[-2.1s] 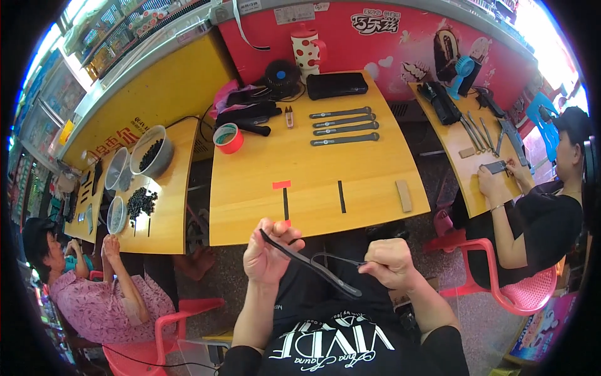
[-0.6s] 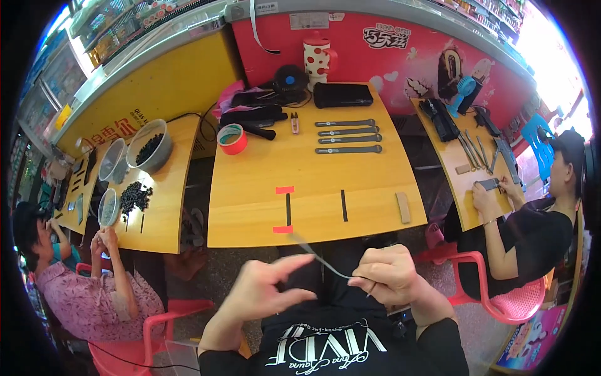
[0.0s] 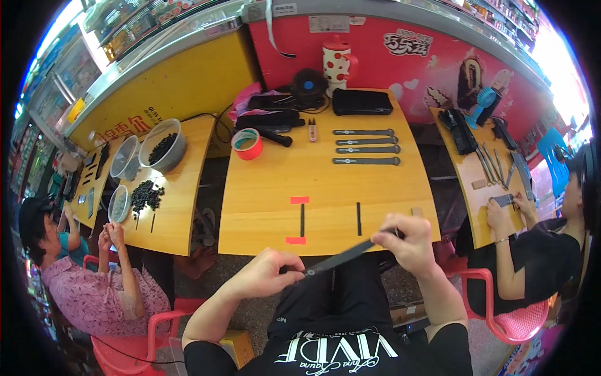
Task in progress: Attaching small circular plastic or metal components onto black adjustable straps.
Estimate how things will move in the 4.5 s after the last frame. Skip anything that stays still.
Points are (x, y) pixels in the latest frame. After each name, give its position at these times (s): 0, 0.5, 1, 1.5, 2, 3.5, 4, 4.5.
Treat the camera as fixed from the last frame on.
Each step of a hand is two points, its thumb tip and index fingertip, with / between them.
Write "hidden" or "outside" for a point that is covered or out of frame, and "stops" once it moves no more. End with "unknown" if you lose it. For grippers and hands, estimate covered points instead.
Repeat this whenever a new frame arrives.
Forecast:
gray strap with white logo: (346, 256) (266, 174) (270, 163) (275, 160) (271, 159) (274, 155) stops
stack of black straps: hidden hidden hidden hidden hidden (198, 193) (274, 289) (327, 304)
red tape roll: (247, 144) (247, 144) (247, 144) (248, 141) (224, 113) (262, 96) stops
left hand: (299, 279)/(302, 274) (237, 194)/(238, 192) (241, 164)/(242, 161) (248, 159)/(244, 151) (223, 126)/(219, 123) (246, 168)/(246, 159) (265, 230)/(284, 207) (301, 264)/(334, 253)
right hand: (375, 235)/(380, 238) (289, 150)/(292, 155) (303, 154)/(309, 156) (304, 154)/(309, 156) (307, 153)/(308, 154) (304, 149)/(311, 142) (311, 257)/(309, 245) (335, 286)/(332, 280)

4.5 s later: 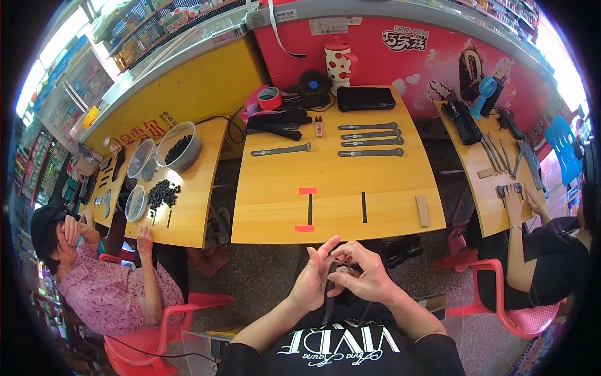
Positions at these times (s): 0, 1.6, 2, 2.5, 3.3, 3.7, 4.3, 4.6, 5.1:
stack of black straps: (331, 287) (327, 275) (326, 276) (331, 262) (334, 259) (340, 273) (319, 295) (326, 288) (334, 288)
small metal prying tool: hidden (344, 255) (342, 255) (343, 257) (347, 258) (348, 270) (342, 268) (344, 273) (348, 281)
left hand: (305, 247)/(339, 239) (329, 252)/(339, 255) (329, 254)/(337, 257) (333, 261)/(338, 264) (338, 260)/(344, 259) (340, 274)/(340, 275) (339, 267)/(351, 256) (341, 262)/(352, 265) (339, 275)/(343, 275)
right hand: (337, 268)/(335, 262) (357, 270)/(352, 255) (358, 274)/(352, 255) (355, 265)/(350, 253) (355, 263)/(355, 258) (363, 277)/(364, 271) (349, 270)/(360, 271) (352, 272)/(365, 272) (347, 285)/(361, 286)

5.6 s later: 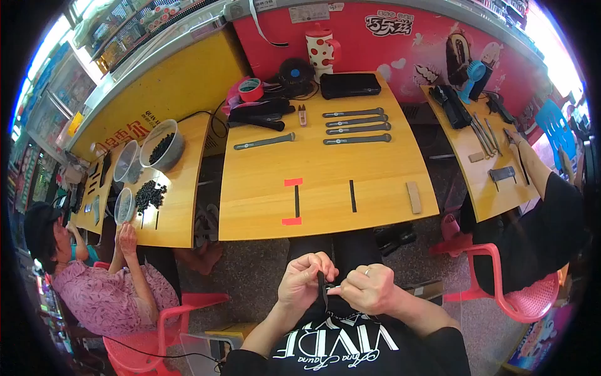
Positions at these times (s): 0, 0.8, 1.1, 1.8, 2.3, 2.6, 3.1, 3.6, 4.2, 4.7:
gray strap with white logo: hidden hidden hidden (306, 299) (302, 244) (268, 163) (270, 154) (264, 153) stops
stack of black straps: (322, 290) (326, 290) (317, 290) hidden hidden hidden hidden (288, 244) (318, 250) (324, 253)
small metal prying tool: (331, 289) (325, 285) (334, 303) (316, 219) (304, 168) (299, 144) hidden hidden (341, 223) (339, 224)
left hand: (316, 266)/(318, 273) (317, 267)/(325, 274) (281, 260)/(294, 268) (245, 288)/(241, 272) (263, 262)/(271, 263) (237, 168)/(239, 177) (243, 159)/(234, 169) (244, 178)/(280, 180) (314, 215)/(330, 214) (323, 220)/(339, 221)
right hand: (335, 289)/(354, 292) (335, 286)/(342, 281) (348, 299)/(352, 296) (348, 292)/(355, 292) (339, 223)/(349, 225) (295, 154)/(304, 160) (294, 147)/(306, 149) (297, 254)/(298, 233) (351, 235)/(346, 225) (354, 241)/(347, 226)

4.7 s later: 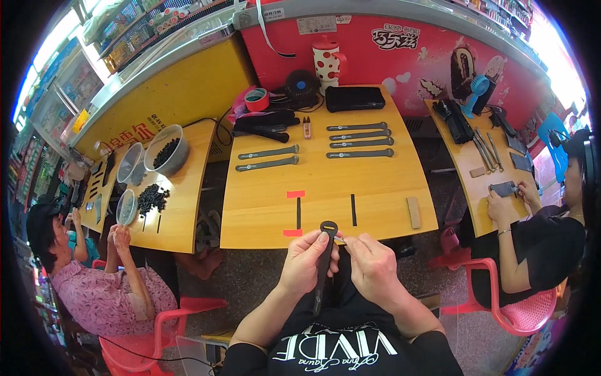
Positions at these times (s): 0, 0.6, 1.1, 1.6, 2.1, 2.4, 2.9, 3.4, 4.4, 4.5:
stack of black straps: (323, 266) (325, 268) (326, 254) (335, 245) (334, 250) (330, 261) (337, 266) (333, 268) (332, 296) (332, 297)
small metal prying tool: (339, 238) (341, 241) (342, 243) (343, 238) (346, 245) (344, 250) (342, 258) (339, 266) (343, 283) (344, 284)
left hand: (323, 234)/(339, 235) (325, 235)/(341, 238) (331, 242)/(340, 248) (336, 246)/(345, 249) (333, 256)/(338, 264) (342, 252)/(349, 258) (342, 270)/(337, 276) (341, 266)/(346, 255) (331, 259)/(333, 268) (331, 258)/(334, 268)
right hand: (353, 255)/(347, 240) (355, 257)/(349, 240) (356, 265)/(351, 239) (356, 253)/(350, 233) (364, 255)/(356, 238) (361, 260)/(354, 242) (363, 265)/(357, 255) (347, 267)/(359, 268) (347, 286)/(366, 290) (347, 286)/(366, 288)

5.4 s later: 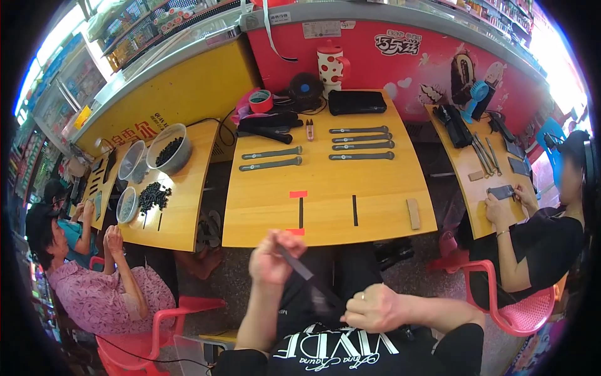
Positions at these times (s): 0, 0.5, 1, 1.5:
gray strap with white logo: hidden (332, 320) (344, 229) (360, 170)
stack of black straps: (300, 270) (223, 234) (259, 222) (292, 211)
left hand: (268, 228)/(275, 238) (173, 192)/(183, 194) (330, 258)/(331, 263) (332, 169)/(327, 176)
right hand: (355, 321)/(358, 316) (373, 316)/(391, 309) (362, 200)/(372, 197) (384, 162)/(391, 171)

